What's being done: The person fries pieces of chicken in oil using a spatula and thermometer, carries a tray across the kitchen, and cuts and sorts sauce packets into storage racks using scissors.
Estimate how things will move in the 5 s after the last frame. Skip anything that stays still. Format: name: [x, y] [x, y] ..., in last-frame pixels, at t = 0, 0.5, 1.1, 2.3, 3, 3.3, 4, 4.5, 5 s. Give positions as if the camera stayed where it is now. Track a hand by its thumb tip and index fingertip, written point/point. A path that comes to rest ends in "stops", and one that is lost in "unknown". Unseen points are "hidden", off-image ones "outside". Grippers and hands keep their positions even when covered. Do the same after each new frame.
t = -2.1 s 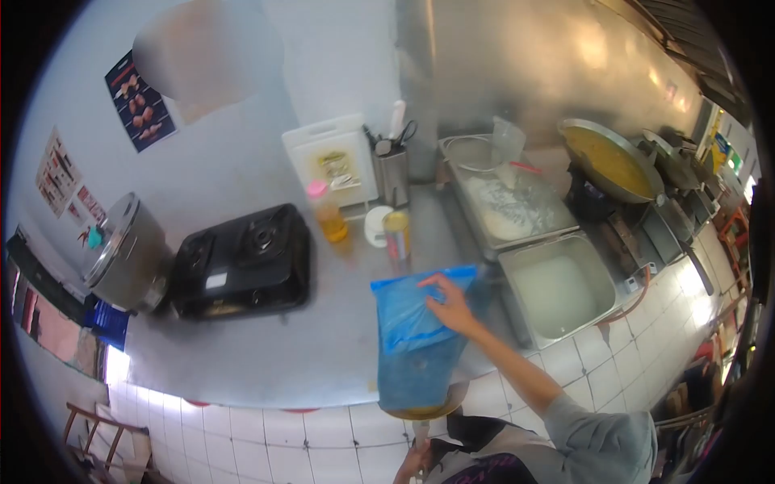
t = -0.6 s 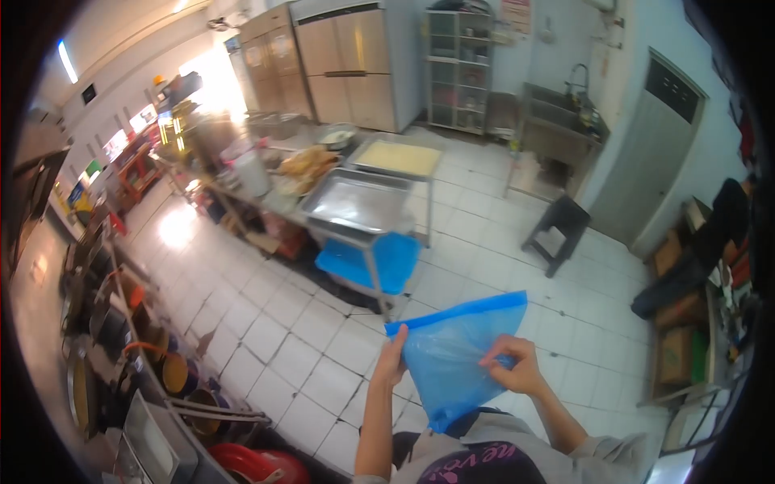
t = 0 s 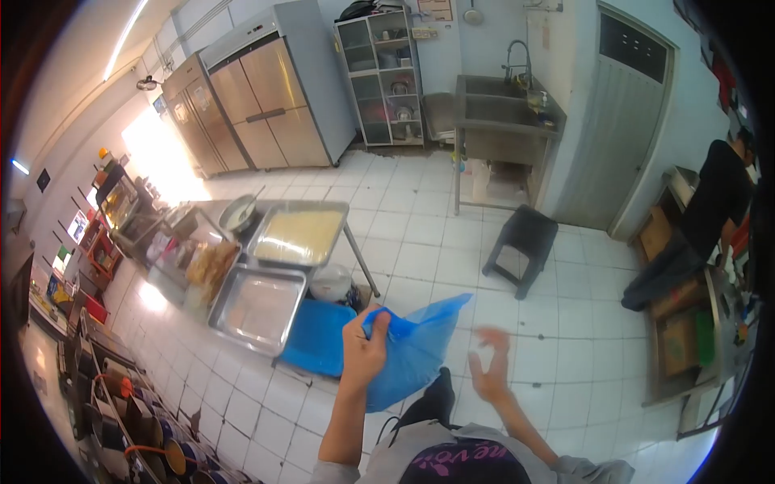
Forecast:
blue plastic zip bag: [412, 348] [398, 185] [368, 126] [243, 137] [209, 183] [207, 186] [202, 161] [192, 160] [178, 157]
left hand: [380, 303]/[382, 320] [352, 168]/[362, 180] [340, 128]/[338, 131] [242, 141]/[241, 139] [203, 186]/[202, 186] [200, 191]/[199, 191] [196, 167]/[196, 167] [186, 163]/[185, 162] [174, 159]/[174, 158]
right hand: [467, 350]/[473, 332] [429, 152]/[429, 153] [361, 108]/[356, 106] [250, 131]/[239, 129] [210, 179]/[201, 182] [207, 181]/[198, 185] [203, 157]/[194, 160] [192, 157]/[185, 160] [180, 153]/[175, 155]

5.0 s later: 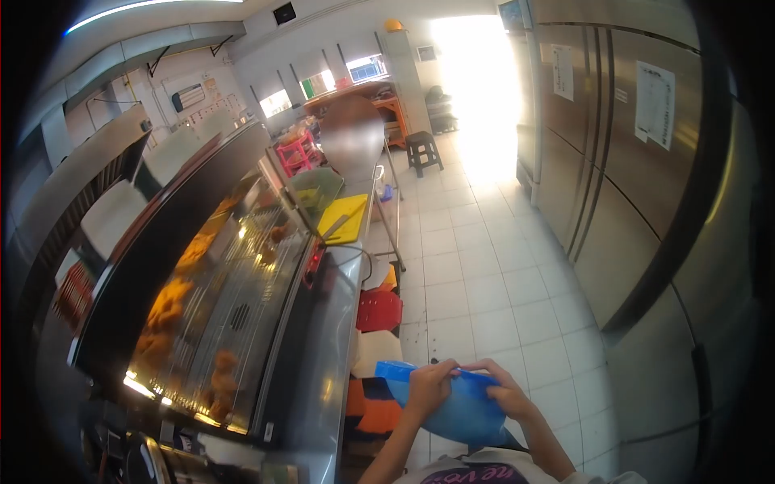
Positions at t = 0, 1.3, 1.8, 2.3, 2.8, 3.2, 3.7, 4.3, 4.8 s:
blue plastic zip bag: [458, 407] [372, 143] [355, 146] [349, 146] [347, 140] stops
left hand: [449, 368]/[454, 365] [360, 140]/[362, 142] [343, 144]/[346, 148] [343, 146]/[341, 149] [340, 143]/[337, 144] stops
right hand: [489, 395]/[466, 368] [435, 138]/[434, 140] [379, 130]/[377, 131] [346, 132]/[345, 132] [338, 143]/[336, 141] [340, 138]/[335, 138] [343, 132]/[335, 133] [343, 137]/[334, 138] [343, 136]/[335, 139]

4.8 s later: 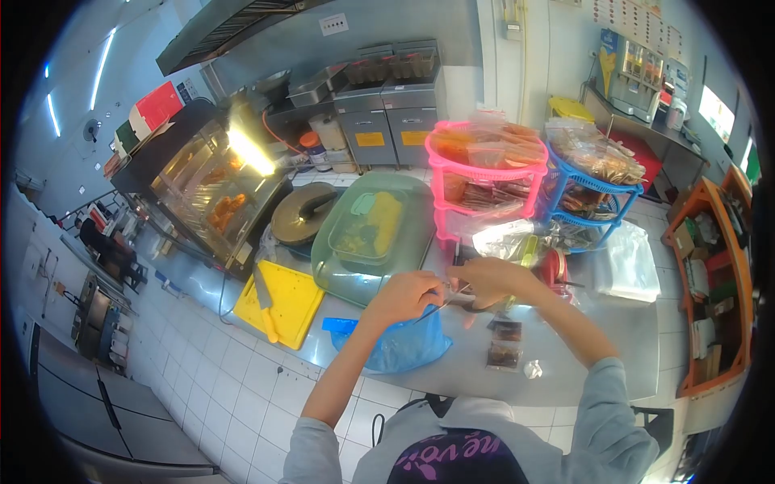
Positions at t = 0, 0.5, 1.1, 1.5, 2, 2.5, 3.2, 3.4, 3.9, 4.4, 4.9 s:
gray-handled scissors: [458, 299] hidden hidden hidden [459, 321] [457, 309] [467, 304] [462, 304] [454, 313] [418, 323] [408, 320]
left hand: [437, 297]/[436, 296] [431, 304]/[425, 300] [443, 313]/[430, 306] [442, 314]/[428, 308] [440, 311]/[440, 306] [433, 304]/[434, 301] [432, 302]/[430, 302] [432, 303]/[430, 302] [439, 300]/[438, 300] [423, 290]/[421, 289] [409, 283]/[410, 283]
right hand: [472, 314]/[459, 285] [459, 322]/[454, 297] [455, 327]/[454, 302] [448, 310]/[444, 293] [472, 340]/[467, 304] [470, 323]/[464, 294] [483, 315]/[470, 295] [478, 312]/[467, 294] [457, 329]/[446, 300] [425, 339]/[426, 311] [417, 342]/[418, 313]

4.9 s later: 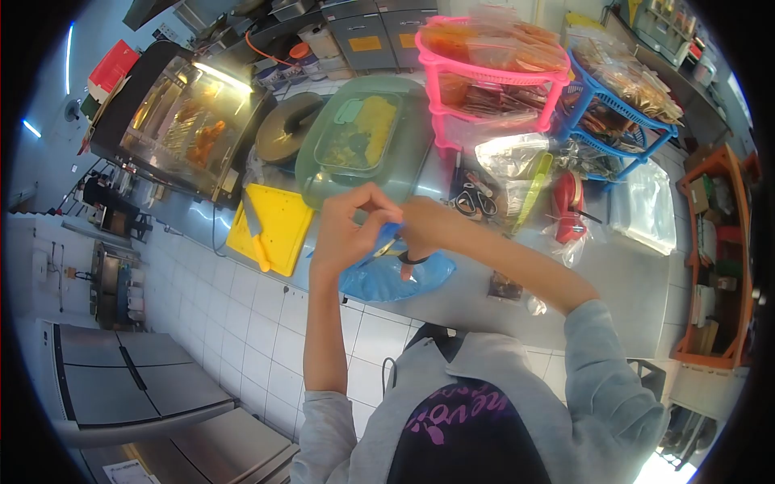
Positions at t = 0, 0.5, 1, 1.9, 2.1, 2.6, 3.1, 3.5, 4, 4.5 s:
gray-handled scissors: [395, 249] [453, 241] [550, 302] [591, 290] [596, 311] [600, 303] [605, 305] [602, 308] [601, 308] [595, 308]
dark sauce packets: [505, 286] [505, 286] [510, 271] [542, 277] [549, 277] [554, 262] [564, 277] [564, 280] [564, 281] [567, 286]
left hand: [390, 210]/[391, 211] [351, 208]/[350, 201] [506, 276]/[493, 265] [554, 289]/[557, 265] [560, 290]/[564, 264] [558, 286]/[568, 260] [571, 298]/[580, 264] [572, 301]/[579, 266] [570, 302]/[580, 269] [571, 309]/[584, 272]
right hand: [407, 275]/[409, 239] [465, 262]/[464, 227] [545, 305]/[558, 293] [581, 299]/[583, 279] [589, 330]/[591, 309] [596, 327]/[601, 307] [604, 330]/[603, 311] [602, 334]/[601, 315] [602, 332]/[600, 315] [595, 334]/[593, 314]

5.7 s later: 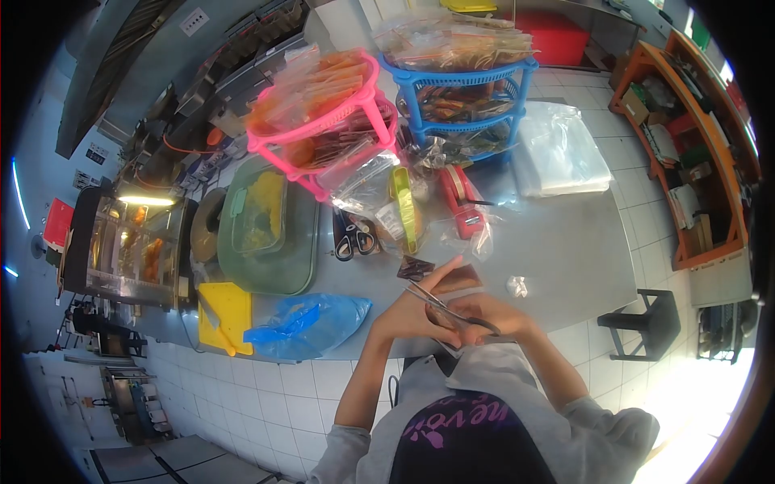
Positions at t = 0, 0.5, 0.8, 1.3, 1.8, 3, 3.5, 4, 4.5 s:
gray-handled scissors: [452, 312] [477, 287] [507, 250] [526, 304] [512, 313] [485, 321] [466, 319] [545, 265] [541, 261]
dark sauce packets: [454, 298] [453, 297] [463, 295] [445, 285] [453, 295] [454, 309] [464, 310] [395, 301] [427, 299]
left hand: [457, 343]/[460, 255] [455, 310]/[434, 235] [470, 319]/[438, 237] [449, 311]/[453, 256] [452, 322]/[464, 263] [455, 338]/[471, 272] [461, 347]/[481, 277] [396, 308]/[388, 271] [434, 293]/[409, 267]
right hand: [461, 338]/[452, 325] [461, 315]/[463, 285] [481, 277]/[484, 248] [519, 324]/[509, 305] [513, 340]/[508, 321] [497, 349]/[485, 331] [477, 348]/[453, 311] [536, 286]/[551, 266] [544, 277]/[555, 260]

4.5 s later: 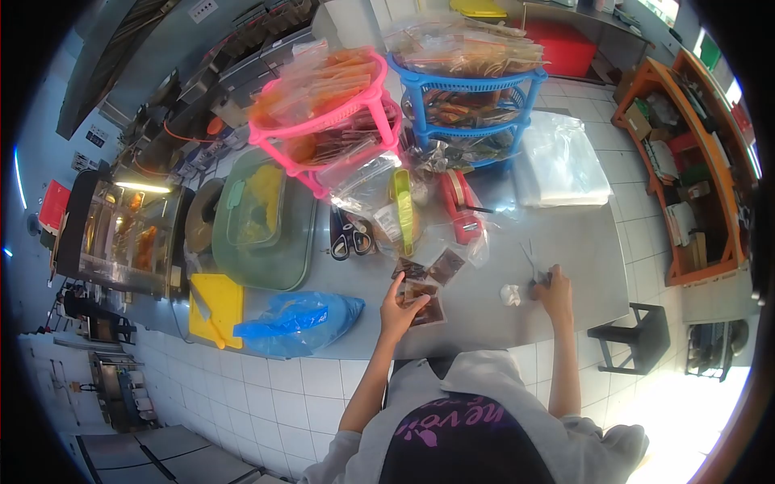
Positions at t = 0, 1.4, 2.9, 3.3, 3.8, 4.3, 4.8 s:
dark sauce packets: [420, 302] [410, 294] [426, 294] [450, 251] [425, 228] [337, 144] [345, 145]
left hand: [428, 297]/[404, 269] [419, 303]/[389, 288] [416, 271]/[411, 271] [333, 147]/[335, 149] [351, 142]/[354, 129] [329, 135]/[334, 150] [339, 129]/[343, 130]
right hand: [539, 287]/[550, 270] [409, 279]/[409, 259] [427, 289]/[427, 273] [454, 243]/[444, 229] [421, 221]/[433, 210] [321, 143]/[343, 132] [327, 143]/[359, 122]

